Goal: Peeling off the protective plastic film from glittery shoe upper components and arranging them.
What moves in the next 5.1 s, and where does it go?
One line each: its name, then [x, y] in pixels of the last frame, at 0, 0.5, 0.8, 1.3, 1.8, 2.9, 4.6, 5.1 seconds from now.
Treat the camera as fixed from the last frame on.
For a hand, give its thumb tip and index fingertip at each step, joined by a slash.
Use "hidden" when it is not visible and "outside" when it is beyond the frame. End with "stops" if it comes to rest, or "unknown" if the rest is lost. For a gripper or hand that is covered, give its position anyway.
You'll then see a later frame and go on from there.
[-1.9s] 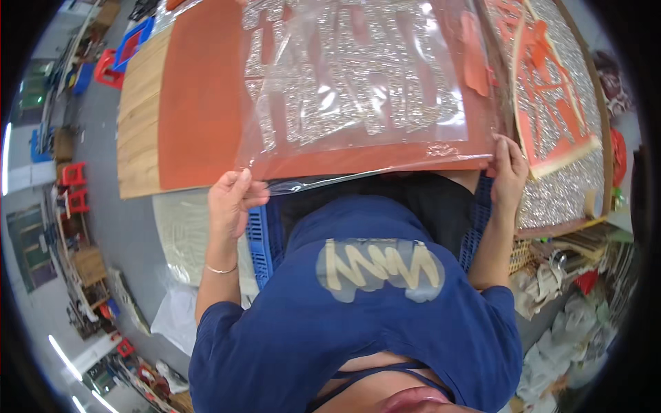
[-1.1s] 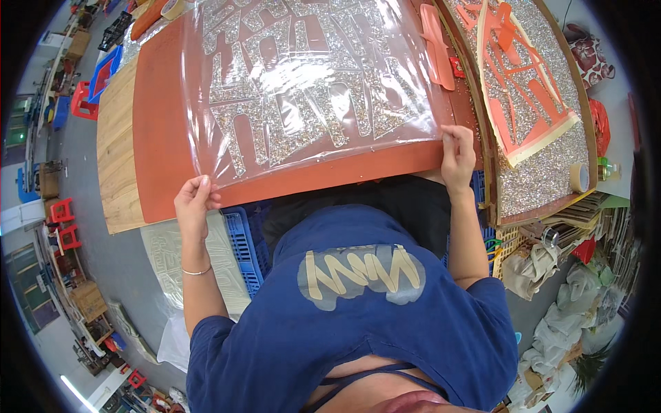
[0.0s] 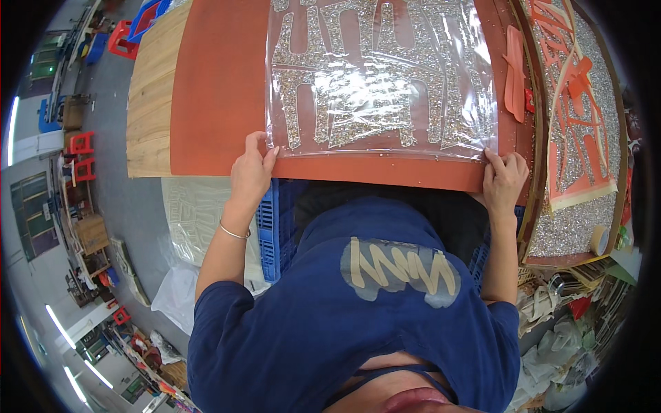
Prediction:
clear template sheet with shoe-part outlines: [196, 222] [196, 222] [196, 222] [196, 222] [196, 222] [208, 215] [322, 62] [365, 58]
left hand: [275, 151]/[264, 139] [282, 176]/[293, 148] [283, 178]/[299, 150] [337, 84]/[338, 60] [303, 116]/[274, 96] [219, 213]/[221, 212] [401, 179]/[420, 164] [361, 191]/[386, 171]
right hand: [494, 164]/[491, 152] [498, 158]/[493, 143] [397, 75]/[386, 49] [364, 122]/[365, 87] [440, 95]/[459, 64] [503, 142]/[504, 133] [462, 94]/[459, 87] [477, 125]/[474, 108]

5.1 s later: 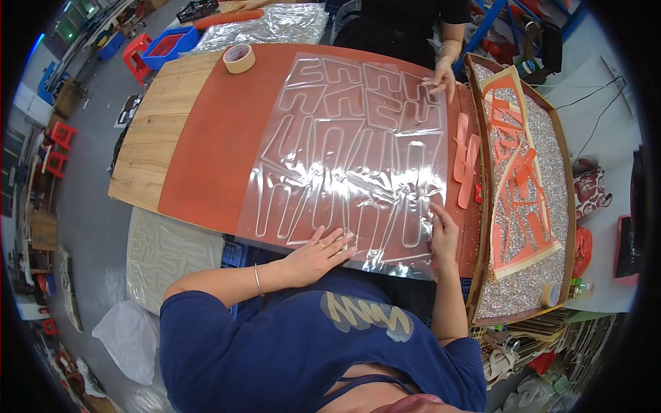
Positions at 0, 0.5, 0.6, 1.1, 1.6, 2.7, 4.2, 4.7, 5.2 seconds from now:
clear template sheet with shoe-part outlines: [351, 155] [340, 142] [342, 143] [346, 138] stops
left hand: [332, 264]/[354, 249] [307, 243]/[337, 233] [314, 245]/[339, 233] [326, 246]/[338, 230] [321, 125]/[306, 110] [310, 131]/[298, 116] [314, 130]/[299, 116] stops
right hand: [432, 215]/[431, 202] [425, 193]/[426, 179] [424, 198]/[426, 185] [372, 156]/[378, 137] [376, 149]/[379, 134] [398, 117]/[399, 113] [400, 120]/[400, 113] stops

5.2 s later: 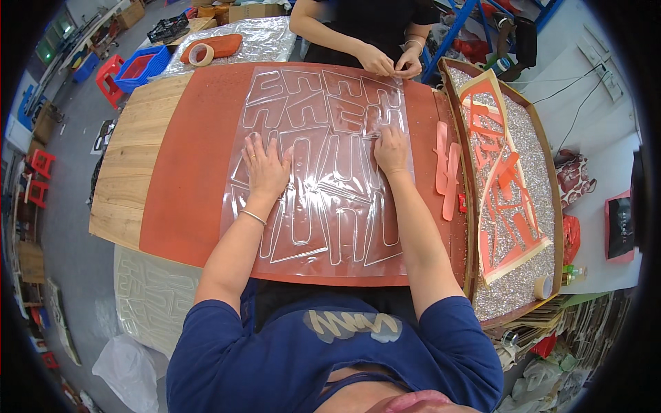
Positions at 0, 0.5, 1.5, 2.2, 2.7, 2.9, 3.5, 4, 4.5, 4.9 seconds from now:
left hand: [290, 152]/[271, 139] [286, 150]/[261, 132] [291, 154]/[273, 141] [291, 153]/[276, 144] [296, 179]/[283, 151] [297, 180]/[284, 151] [285, 196]/[275, 162] [302, 91]/[289, 76] [298, 75]/[290, 64] [300, 81]/[307, 72]
right hand: [380, 137]/[378, 129] [382, 137]/[381, 127] [379, 138]/[380, 129] [378, 117]/[386, 114] [389, 107]/[392, 92] [364, 98]/[361, 81] [333, 116]/[327, 92] [341, 120]/[344, 108] [332, 159]/[331, 140] [334, 162]/[332, 142]

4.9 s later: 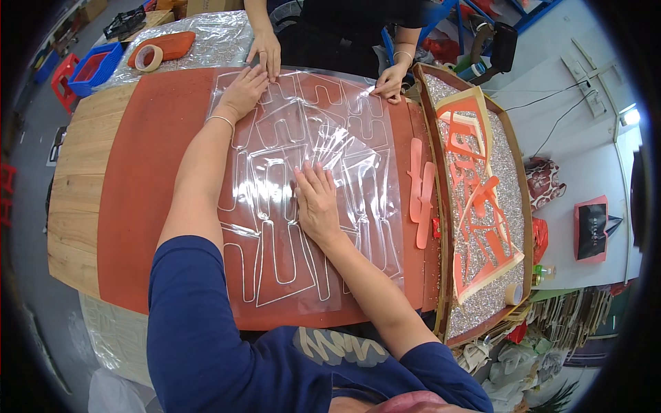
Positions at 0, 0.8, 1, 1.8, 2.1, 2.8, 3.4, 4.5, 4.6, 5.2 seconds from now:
large clear protective film: [305, 181] [299, 181] [296, 180] [293, 217] [295, 272] [294, 338] [310, 342] [297, 357] [295, 363] [253, 393]
left hand: [260, 89]/[269, 78] [250, 85]/[250, 81] [241, 93]/[239, 91] [221, 190]/[214, 177] [206, 274]/[199, 260] [216, 376]/[205, 368] [340, 396]/[350, 383] [300, 404]/[305, 389] outside/[280, 398] outside
right hand: [300, 191]/[297, 169] [315, 192]/[311, 174] [313, 191]/[310, 174] [360, 227]/[353, 211] [375, 297]/[364, 283] [371, 379]/[367, 379] [379, 343]/[374, 352] [336, 237]/[326, 225] [331, 253]/[323, 241] [329, 254]/[321, 240]

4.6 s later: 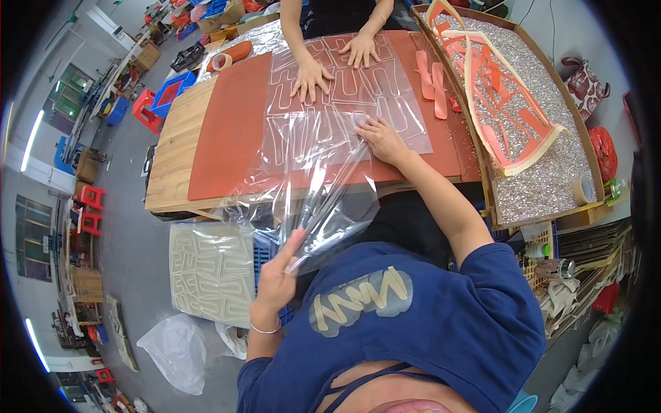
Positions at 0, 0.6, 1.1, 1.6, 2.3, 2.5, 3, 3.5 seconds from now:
large clear protective film: [315, 191] [254, 234] [206, 264] [227, 255] [203, 270] [216, 300] [182, 312] [147, 167]
left hand: [296, 258]/[297, 231] [221, 295]/[213, 266] [158, 343]/[158, 328] [180, 360]/[180, 347] [178, 364]/[181, 351] [188, 389]/[189, 378] [138, 368]/[136, 366] [99, 129]/[94, 126]
right hand: [366, 140]/[358, 131] [359, 133]/[348, 120] [304, 237]/[293, 219] [269, 141]/[265, 132] [272, 215]/[256, 207] [290, 276]/[271, 278] [241, 283]/[242, 282] [231, 205]/[229, 202]

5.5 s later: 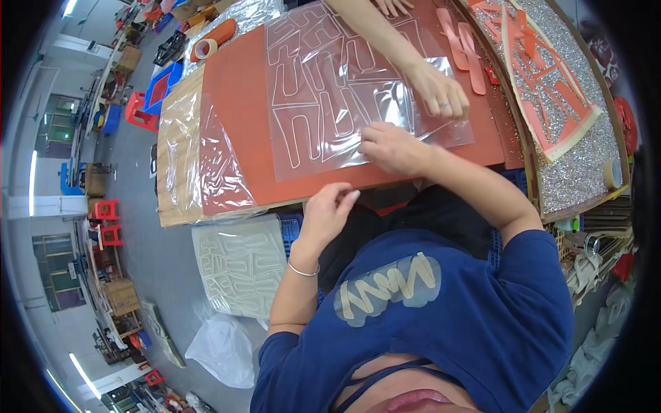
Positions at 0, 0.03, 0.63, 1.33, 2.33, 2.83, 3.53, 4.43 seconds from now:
small clear protective film: [418, 122] [418, 122] [418, 122] [430, 114] [432, 245] [476, 294] [564, 263] [572, 225]
left hand: [355, 202]/[348, 196] [351, 189]/[345, 183] [399, 141]/[388, 132] [400, 117]/[382, 88] [395, 210]/[395, 199] [432, 255]/[430, 248] [511, 302]/[553, 255] [547, 245]/[536, 237]
right hand: [372, 157]/[370, 152] [371, 161]/[369, 155] [469, 91]/[465, 56] [444, 132]/[437, 121] [485, 297]/[472, 281] [569, 291]/[559, 265] [577, 286]/[568, 272] [588, 208]/[580, 202]

